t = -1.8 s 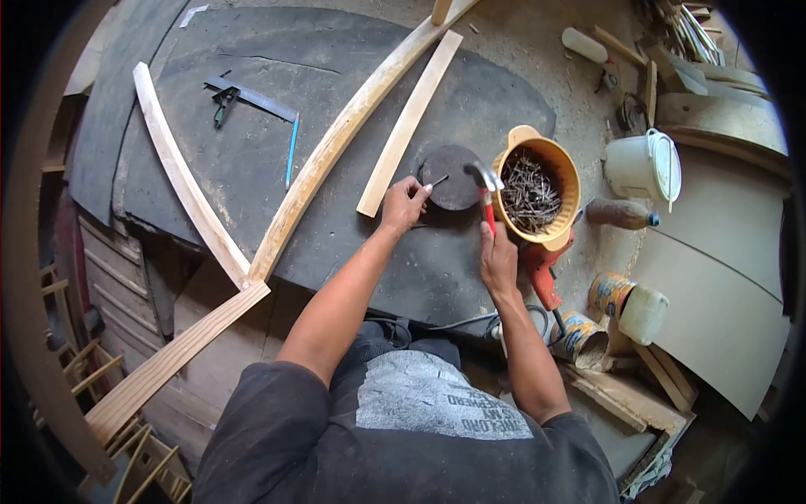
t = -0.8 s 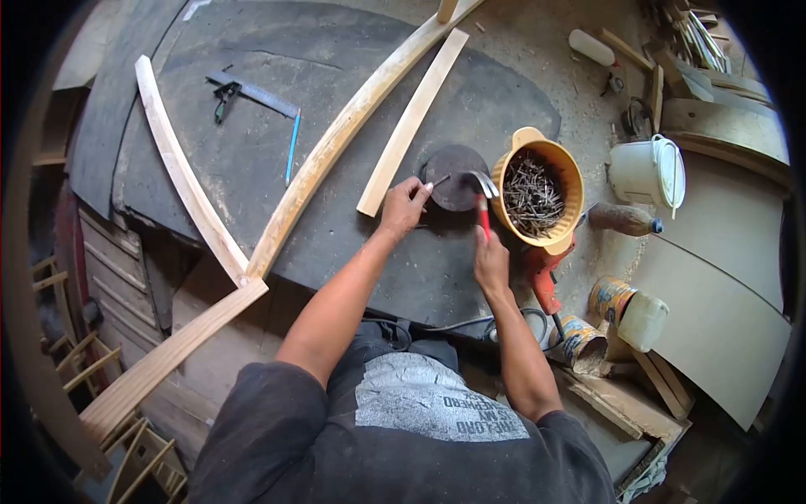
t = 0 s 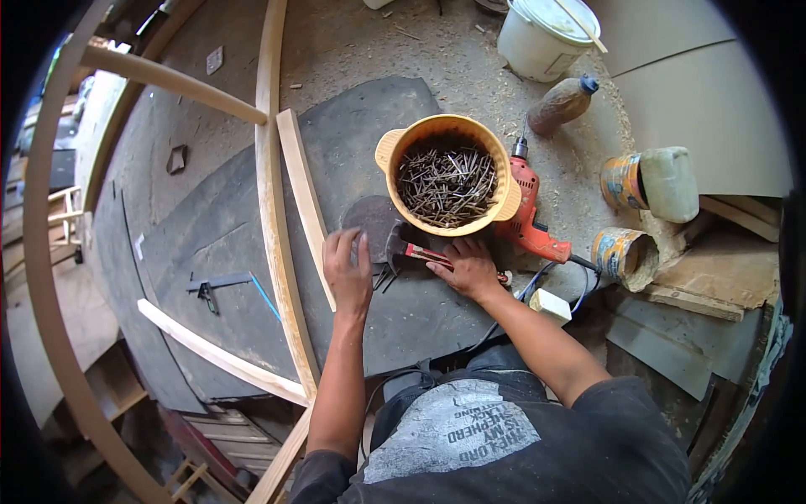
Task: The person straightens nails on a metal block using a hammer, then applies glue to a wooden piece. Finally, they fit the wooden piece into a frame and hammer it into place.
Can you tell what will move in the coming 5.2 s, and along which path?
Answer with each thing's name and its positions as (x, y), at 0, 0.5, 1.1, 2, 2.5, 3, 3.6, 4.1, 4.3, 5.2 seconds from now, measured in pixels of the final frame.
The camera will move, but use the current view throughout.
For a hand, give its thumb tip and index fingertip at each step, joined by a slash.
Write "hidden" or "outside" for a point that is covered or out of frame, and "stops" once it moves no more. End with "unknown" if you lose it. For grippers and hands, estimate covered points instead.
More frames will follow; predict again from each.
rusty nail: hidden hidden hidden hidden hidden hidden hidden (431, 152) (428, 151) (364, 252)
left hand: (365, 235)/(359, 232) (463, 178)/(464, 166) (408, 144)/(411, 140) (449, 162)/(446, 159) (421, 161)/(418, 157) (463, 157)/(457, 149) (436, 135)/(435, 136) (419, 136)/(425, 136) (418, 144)/(423, 138) (346, 255)/(347, 255)
right hand: (432, 267)/(448, 252) (434, 263)/(449, 247) (435, 263)/(444, 237) (437, 262)/(447, 238) (436, 262)/(446, 235) (437, 262)/(451, 246) (437, 262)/(452, 246) (436, 264)/(449, 248) (436, 264)/(450, 249) (448, 280)/(453, 268)

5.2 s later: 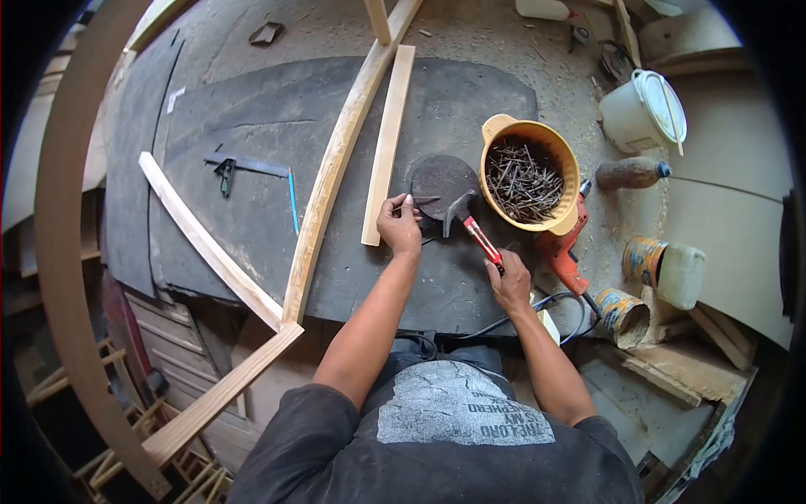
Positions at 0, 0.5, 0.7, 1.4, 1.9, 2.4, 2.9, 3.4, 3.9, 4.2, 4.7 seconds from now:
red-handled claw hammer: (480, 237) (461, 219) (468, 220) (473, 206) (482, 226) (488, 238) (464, 218) (472, 221) (478, 220) (577, 290) (577, 272)
left hand: (408, 196)/(408, 197) (414, 192)/(412, 200) (415, 194)/(413, 202) (415, 191)/(411, 201) (407, 188)/(405, 191) (429, 201)/(426, 197) (422, 206)/(420, 214) (422, 206)/(420, 216) (423, 212)/(420, 223) (423, 207)/(420, 217) (422, 207)/(419, 217)
right hand: (488, 262)/(497, 254) (466, 244)/(469, 229) (465, 244)/(467, 223) (473, 231)/(475, 210) (483, 247)/(486, 236) (486, 261)/(490, 257) (466, 244)/(476, 246) (475, 249)/(486, 252) (479, 246)/(491, 248) (510, 291)/(496, 276) (499, 265)/(491, 261)

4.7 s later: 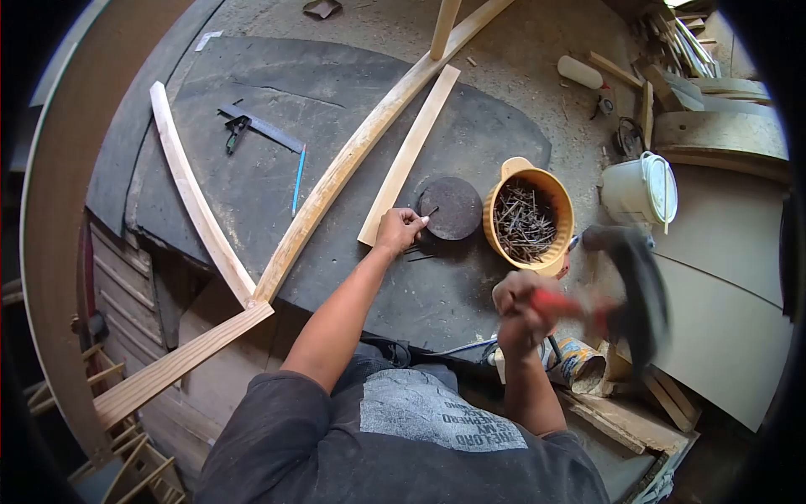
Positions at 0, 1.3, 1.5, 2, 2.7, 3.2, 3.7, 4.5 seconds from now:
red-handled claw hammer: (569, 309) (522, 262) (522, 262) (522, 262) (522, 262) (496, 245) (478, 244) (460, 245)
rusty nail: hidden hidden hidden hidden (564, 212) (512, 175) (442, 196) (432, 212)
left hand: (426, 221)/(420, 229) (562, 225)/(556, 221) (558, 228)/(553, 220) (552, 222)/(548, 215) (569, 207)/(564, 207) (511, 159)/(515, 162) (430, 183)/(426, 176) (424, 207)/(417, 210)
right hand: (517, 287)/(503, 283) (475, 263)/(490, 257) (475, 262)/(493, 256) (474, 262)/(489, 259) (472, 262)/(488, 258) (469, 260)/(483, 265) (469, 267)/(480, 263) (459, 267)/(464, 266)

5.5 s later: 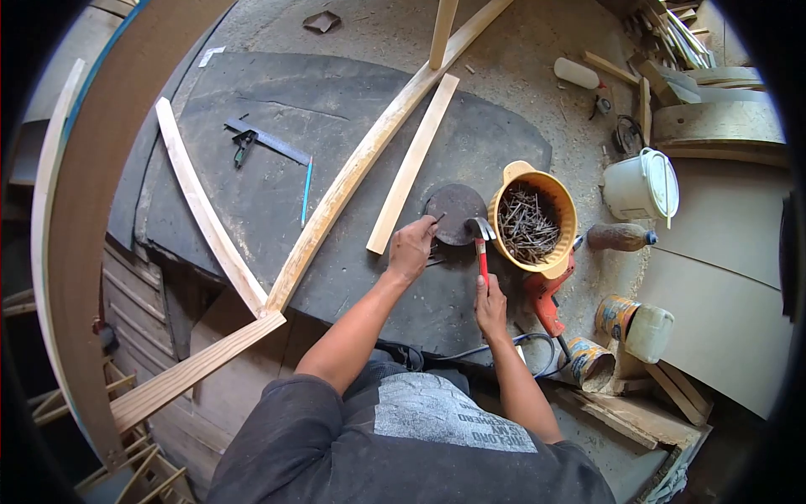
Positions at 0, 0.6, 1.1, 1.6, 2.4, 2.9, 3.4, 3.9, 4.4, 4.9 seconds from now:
red-handled claw hammer: (482, 258) (464, 252) (481, 257) (470, 269) (518, 237) (477, 277) (478, 262) stops
left hand: (437, 230)/(433, 228) (432, 232)/(431, 237) (434, 232)/(432, 239) (436, 233)/(433, 240) (435, 232)/(432, 243) (426, 236)/(422, 244) (430, 260)/(426, 242) (430, 264)/(429, 255) (430, 267)/(431, 258) (523, 230)/(527, 219)
right hand: (482, 276)/(482, 280) (469, 270)/(472, 271) (479, 271)/(486, 281) (471, 280)/(479, 286) (512, 262)/(503, 271) (474, 294)/(481, 298) (477, 279)/(491, 279) stops

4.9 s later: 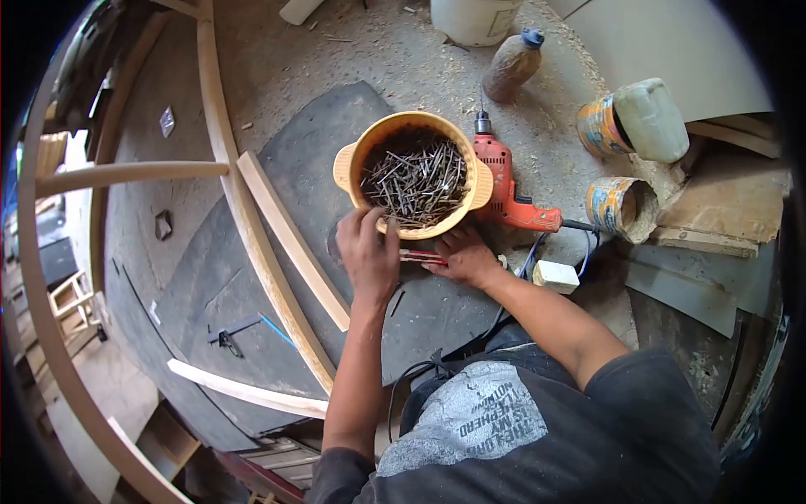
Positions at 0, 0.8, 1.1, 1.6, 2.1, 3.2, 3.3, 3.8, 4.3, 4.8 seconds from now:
red-handled claw hammer: (421, 257) (421, 257) (421, 257) (421, 257) (421, 257) (373, 300) (370, 296) (385, 269) (368, 273) (416, 257)
rusty nail: hidden hidden hidden hidden (361, 177) (352, 256) (352, 262) (351, 256) (344, 258) hidden
left hand: (391, 223)/(381, 213) (415, 172)/(413, 168) (404, 165)/(400, 153) (434, 172)/(431, 166) (366, 190)/(346, 164) (346, 270)/(349, 272) (347, 269)/(350, 272) (348, 269)/(348, 273) (343, 272)/(349, 276) (333, 296)/(332, 291)
right hand: (430, 268)/(442, 248) (432, 265)/(438, 236) (431, 265)/(438, 238) (431, 264)/(441, 243) (429, 265)/(441, 245) (378, 319)/(376, 303) (387, 303)/(389, 290) (399, 283)/(408, 275) (379, 291)/(384, 280) (425, 271)/(434, 265)

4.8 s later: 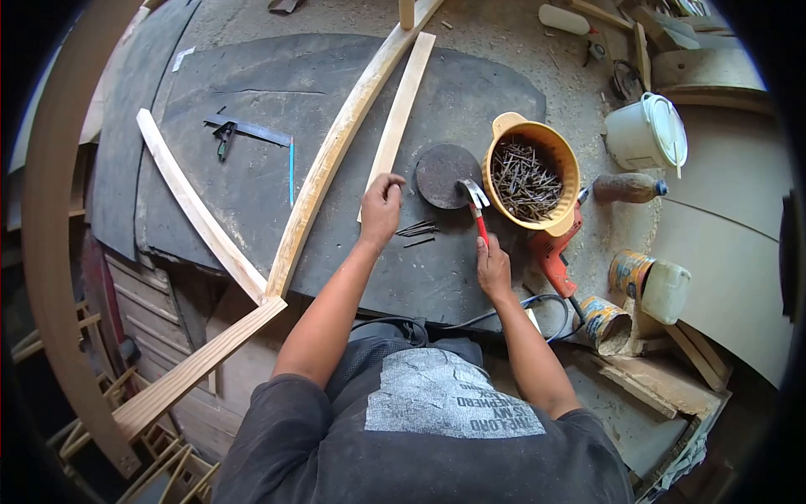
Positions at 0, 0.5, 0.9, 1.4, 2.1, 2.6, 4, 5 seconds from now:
red-handled claw hammer: (481, 224) (481, 225) (481, 226) (480, 227) (480, 227) (479, 226) (471, 226) (561, 291)
left hand: (399, 186)/(400, 183) (417, 229)/(414, 228) (410, 215)/(407, 215) (422, 238)/(415, 236) (407, 216)/(402, 215) (430, 157)/(428, 152) (421, 198)/(419, 201) (420, 191)/(419, 202)
right hand: (480, 239)/(483, 242) (481, 239)/(485, 243) (481, 238)/(486, 243) (480, 238)/(485, 243) (480, 238)/(486, 244) (479, 239)/(486, 244) (474, 250)/(476, 253) (504, 271)/(491, 271)

